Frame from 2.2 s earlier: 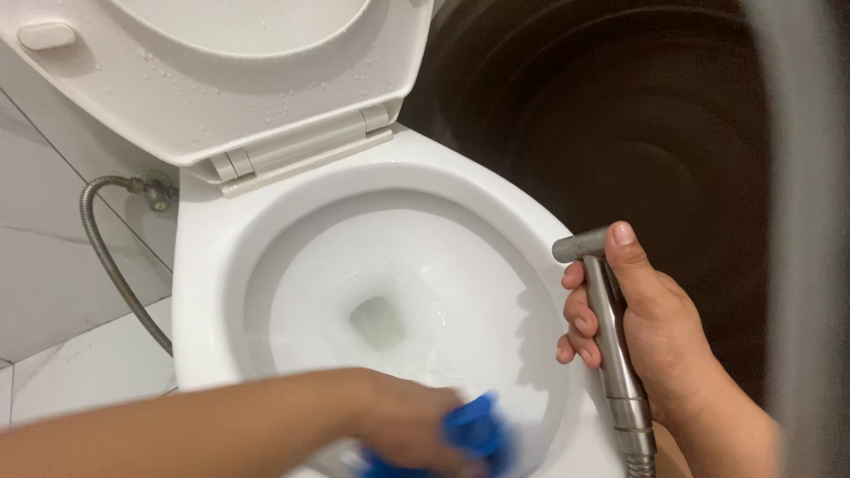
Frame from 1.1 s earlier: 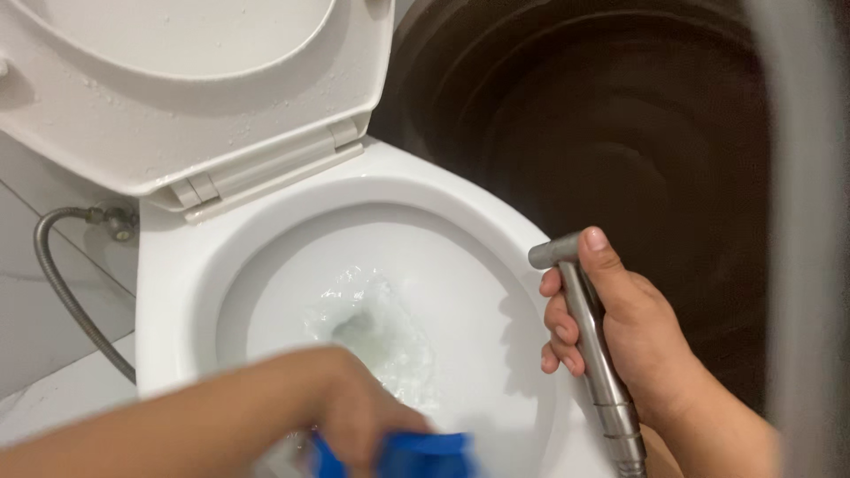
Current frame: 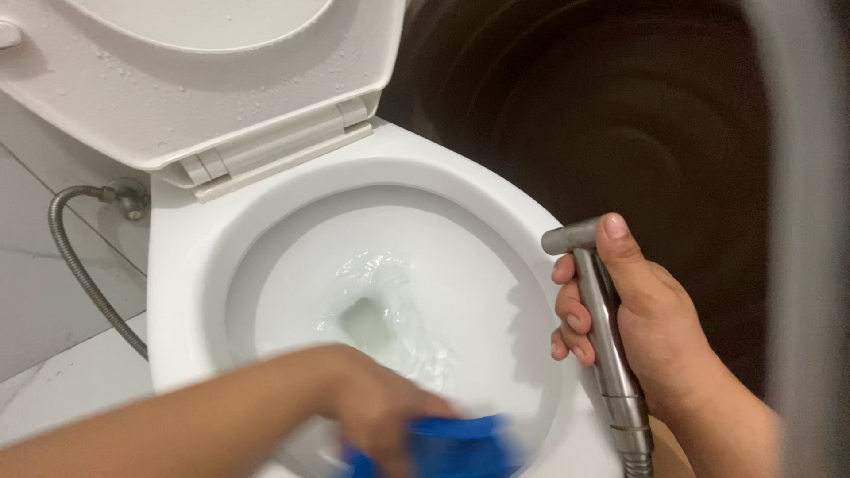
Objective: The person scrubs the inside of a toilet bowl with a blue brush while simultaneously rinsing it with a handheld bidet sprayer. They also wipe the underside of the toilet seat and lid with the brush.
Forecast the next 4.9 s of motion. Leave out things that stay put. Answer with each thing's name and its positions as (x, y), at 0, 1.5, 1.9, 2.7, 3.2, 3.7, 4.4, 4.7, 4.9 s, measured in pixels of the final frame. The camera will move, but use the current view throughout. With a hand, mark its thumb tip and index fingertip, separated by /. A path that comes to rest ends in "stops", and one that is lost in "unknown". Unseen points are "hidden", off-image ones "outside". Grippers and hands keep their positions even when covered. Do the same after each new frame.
blue scrub brush: (438, 447) (515, 364) (490, 330) (478, 263) (466, 254) (493, 252) (469, 290) (320, 330) (482, 427)
steel handheld bidet sprayer: (602, 319) (599, 319) (597, 328) (500, 348) (489, 348) (511, 349) (550, 368) (559, 369) (542, 361)
left hand: outside/(463, 452) (511, 416)/(474, 341) (510, 337)/(502, 347) (445, 228)/(512, 253) (441, 218)/(503, 248) (467, 222)/(513, 252) (462, 263)/(484, 286) (317, 359)/(310, 287) (478, 467)/(477, 409)
right hand: (620, 208)/(560, 276) (615, 219)/(562, 285) (586, 214)/(544, 287) (529, 245)/(497, 248) (532, 239)/(504, 253) (553, 240)/(519, 259) (541, 274)/(520, 299) (592, 248)/(503, 313) (563, 255)/(500, 323)

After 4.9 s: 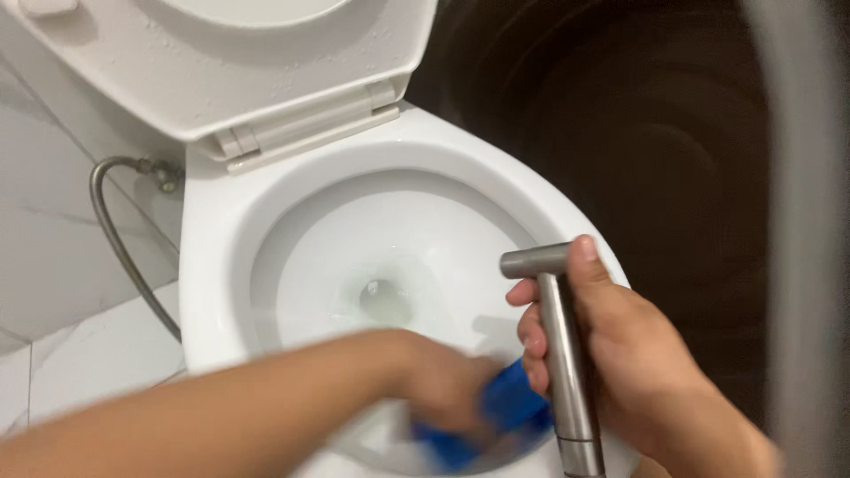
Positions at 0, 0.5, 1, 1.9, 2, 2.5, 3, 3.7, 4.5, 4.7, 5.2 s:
blue scrub brush: (494, 412) (456, 388) (507, 288) (524, 319) (498, 411) (496, 391) (442, 393) (443, 367) (506, 175) (437, 128) (453, 143)
steel handheld bidet sprayer: (562, 345) (598, 338) (589, 340) (585, 333) (585, 336) (580, 343) (582, 340) (588, 327) (626, 312) (620, 306) (615, 305)
left hand: (490, 449)/(489, 395) (437, 431)/(462, 368) (467, 321)/(506, 262) (550, 344)/(496, 303) (497, 429)/(484, 362) (513, 417)/(467, 352) (454, 414)/(435, 371) (442, 399)/(446, 334) (506, 216)/(477, 146) (456, 148)/(423, 91) (461, 189)/(434, 113)
right hand: (589, 240)/(519, 308) (653, 245)/(571, 303) (650, 239)/(563, 298) (659, 235)/(560, 293) (657, 237)/(560, 294) (637, 242)/(550, 300) (614, 259)/(536, 284) (616, 257)/(547, 270) (688, 240)/(597, 247) stops

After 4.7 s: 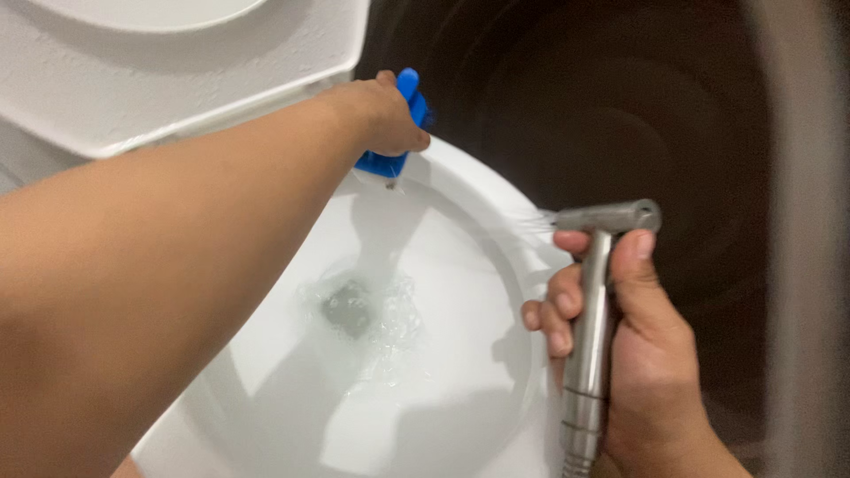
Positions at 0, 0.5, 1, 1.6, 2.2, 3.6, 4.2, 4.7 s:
blue scrub brush: (401, 126) (417, 142) (336, 133) (188, 300) (295, 322) (396, 339) (432, 330) (438, 326)
steel handheld bidet sprayer: (592, 308) (588, 306) (613, 307) (391, 339) (528, 355) (546, 315) (539, 315) (538, 308)
left hand: (422, 147)/(385, 88) (427, 190)/(396, 111) (300, 171)/(323, 127) (202, 358)/(187, 257) (256, 374)/(300, 315) (409, 368)/(385, 329) (440, 351)/(407, 300) (447, 349)/(404, 288)
right hand: (654, 237)/(560, 246) (655, 234)/(566, 242) (684, 222)/(584, 241) (416, 224)/(331, 275) (567, 251)/(474, 287) (544, 218)/(507, 280) (555, 222)/(501, 278) (539, 218)/(500, 273)

